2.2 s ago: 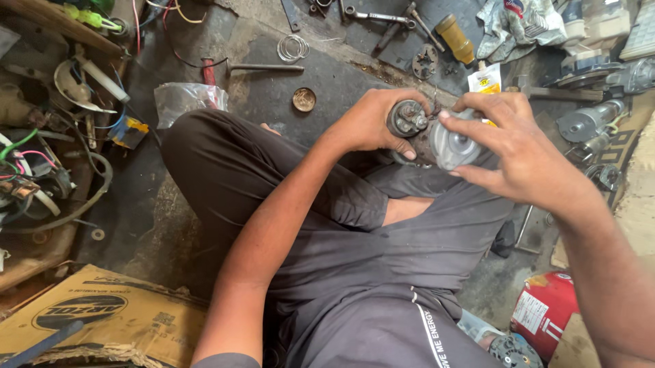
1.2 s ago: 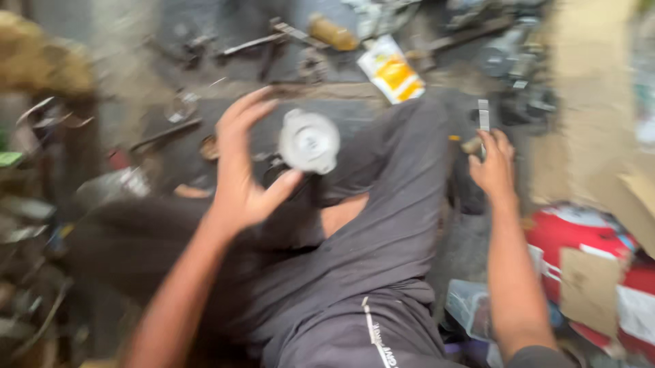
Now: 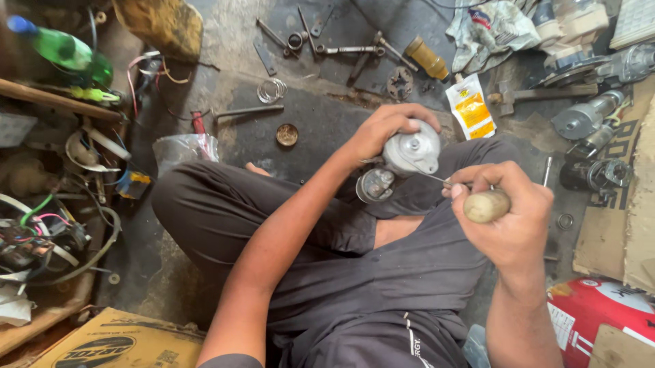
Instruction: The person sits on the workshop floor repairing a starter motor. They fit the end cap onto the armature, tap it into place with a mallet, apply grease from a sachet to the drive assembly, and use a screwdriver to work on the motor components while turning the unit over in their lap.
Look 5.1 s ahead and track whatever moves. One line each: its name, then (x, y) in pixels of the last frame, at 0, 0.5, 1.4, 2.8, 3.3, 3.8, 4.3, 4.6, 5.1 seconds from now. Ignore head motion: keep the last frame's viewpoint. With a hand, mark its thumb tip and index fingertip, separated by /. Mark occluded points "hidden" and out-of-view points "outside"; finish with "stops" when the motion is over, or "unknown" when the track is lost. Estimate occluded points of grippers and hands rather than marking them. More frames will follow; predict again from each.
starter motor with silver end cap: (401, 158) (386, 136) (392, 143) (397, 167) (396, 170) (398, 164) stops
wooden-handled screwdriver: (475, 200) (461, 187) (447, 179) (460, 222) (422, 237) (482, 235) (449, 212) (439, 219) (370, 224)
left hand: (412, 126)/(433, 129) (388, 93)/(415, 97) (395, 107)/(421, 113) (412, 133)/(432, 141) (410, 139)/(431, 147) (411, 131)/(431, 139) (411, 129)/(433, 137) (411, 128)/(433, 139) (404, 118)/(429, 140)
right hand: (456, 183)/(478, 189) (444, 166)/(463, 176) (432, 162)/(451, 168) (439, 199)/(454, 204) (414, 220)/(426, 216) (461, 207)/(483, 219) (428, 190)/(446, 197) (421, 196)/(438, 201) (388, 227)/(385, 206)

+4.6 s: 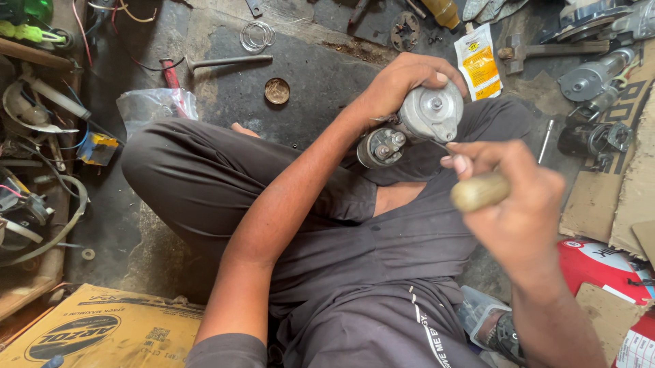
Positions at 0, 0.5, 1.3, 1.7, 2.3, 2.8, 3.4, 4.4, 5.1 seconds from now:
starter motor with silver end cap: (417, 123) (420, 118) (418, 120) (427, 133) (421, 127) (423, 126) (426, 117) (437, 118) (434, 120)
wooden-handled screwdriver: (475, 186) (390, 189) (479, 228) (409, 179) stops
left hand: (439, 81)/(460, 95) (433, 68)/(457, 95) (429, 56)/(459, 71) (415, 188)/(404, 100) (374, 150)/(430, 93) (384, 143)/(401, 101) (390, 126)/(406, 93) (429, 151)/(390, 72) (431, 130)/(389, 80)
right hand: (456, 160)/(478, 165) (415, 195)/(415, 171) (472, 232)/(461, 200) (459, 207)/(478, 133) (419, 161)/(463, 82) (429, 166)/(456, 74) (423, 163)/(467, 77) (432, 152)/(476, 78) (430, 155)/(471, 79)

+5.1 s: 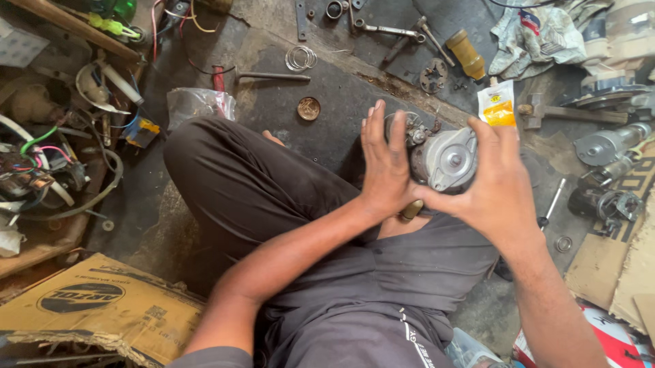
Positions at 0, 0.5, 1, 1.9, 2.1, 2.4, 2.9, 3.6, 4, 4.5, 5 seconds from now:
left hand: (434, 166)/(400, 115) (447, 173)/(403, 117) (446, 173)/(403, 118) (446, 167)/(404, 111) (450, 173)/(403, 113) (454, 180)/(404, 114) (428, 171)/(406, 107) (432, 167)/(408, 108) (438, 174)/(407, 108) (400, 172)/(411, 96) (401, 156)/(418, 108)
right hand: (427, 188)/(472, 125) (430, 186)/(460, 125) (428, 184)/(464, 121) (427, 178)/(465, 117) (428, 180)/(453, 126) (443, 193)/(427, 146) (413, 169)/(464, 127) (417, 165)/(460, 129) (421, 178)/(451, 120) (425, 183)/(468, 118) (438, 189)/(460, 117)

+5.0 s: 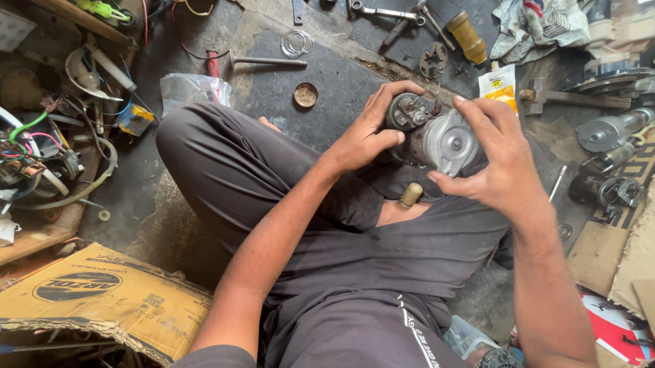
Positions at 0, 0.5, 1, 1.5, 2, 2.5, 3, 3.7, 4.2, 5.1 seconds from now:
left hand: (399, 142)/(417, 92) (396, 152)/(418, 88) (397, 142)/(430, 80) (421, 151)/(429, 66) (419, 156)/(420, 72) (438, 168)/(402, 83) (440, 170)/(402, 82) (442, 168)/(402, 84) (442, 166)/(401, 83) (439, 156)/(403, 82)
right hand: (436, 176)/(459, 101) (424, 191)/(462, 99) (445, 184)/(486, 110) (455, 172)/(489, 84) (447, 167)/(473, 91) (433, 158)/(470, 88) (437, 159)/(479, 100) (440, 166)/(462, 104) (432, 161)/(467, 97) (423, 150)/(471, 107)

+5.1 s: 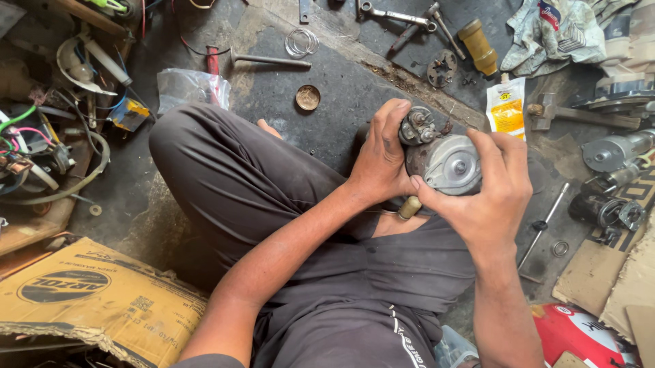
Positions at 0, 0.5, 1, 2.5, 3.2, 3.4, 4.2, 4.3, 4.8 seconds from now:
starter motor with silver end cap: (440, 155) (440, 156) (436, 159) (422, 163) stops
wooden-handled screwdriver: (408, 209) (408, 209) (408, 209) (419, 194) (474, 130) (464, 126) (461, 144) (461, 144) hidden
yellow and white grease sachet: (506, 108) (506, 108) (506, 108) (506, 108) (506, 108) (506, 108) (491, 119) (511, 115) (570, 133)
long thin metal bolt: hidden hidden hidden hidden hidden hidden (343, 54) (350, 68) hidden
left hand: (436, 180)/(404, 105) (434, 187)/(405, 104) (434, 191)/(405, 105) (349, 131)/(350, 98) outside outside (339, 41)/(364, 31) (363, 35)/(384, 35) (498, 153)/(505, 150)
right hand: (419, 177)/(471, 138) (419, 184)/(463, 133) (434, 200)/(445, 138) (429, 215)/(435, 203) (472, 144)/(475, 124) (486, 124)/(494, 106) (492, 99)/(511, 92) (520, 100)/(542, 89) (539, 201)/(544, 181)

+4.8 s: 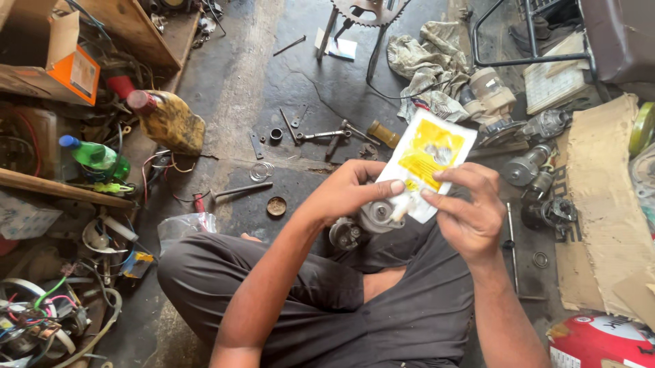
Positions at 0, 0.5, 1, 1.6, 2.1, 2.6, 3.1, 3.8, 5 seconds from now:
yellow and white grease sachet: (428, 162) (440, 171) (443, 170) (426, 174) (421, 175) (414, 197) (416, 194) (395, 171) (216, 96)
left hand: (398, 187)/(407, 185) (404, 202)/(398, 192) (405, 197)/(402, 184) (390, 197)/(389, 185) (388, 197)/(387, 184) (379, 203)/(381, 187) (384, 206)/(382, 193) (375, 194)/(374, 180) (363, 170)/(393, 160)
right hand: (438, 207)/(426, 192) (423, 200)/(423, 190) (424, 197)/(425, 185) (406, 197)/(408, 190) (403, 197)/(404, 190) (400, 197)/(405, 189) (401, 200)/(408, 193) (411, 200)/(421, 182) (383, 196)/(384, 178)

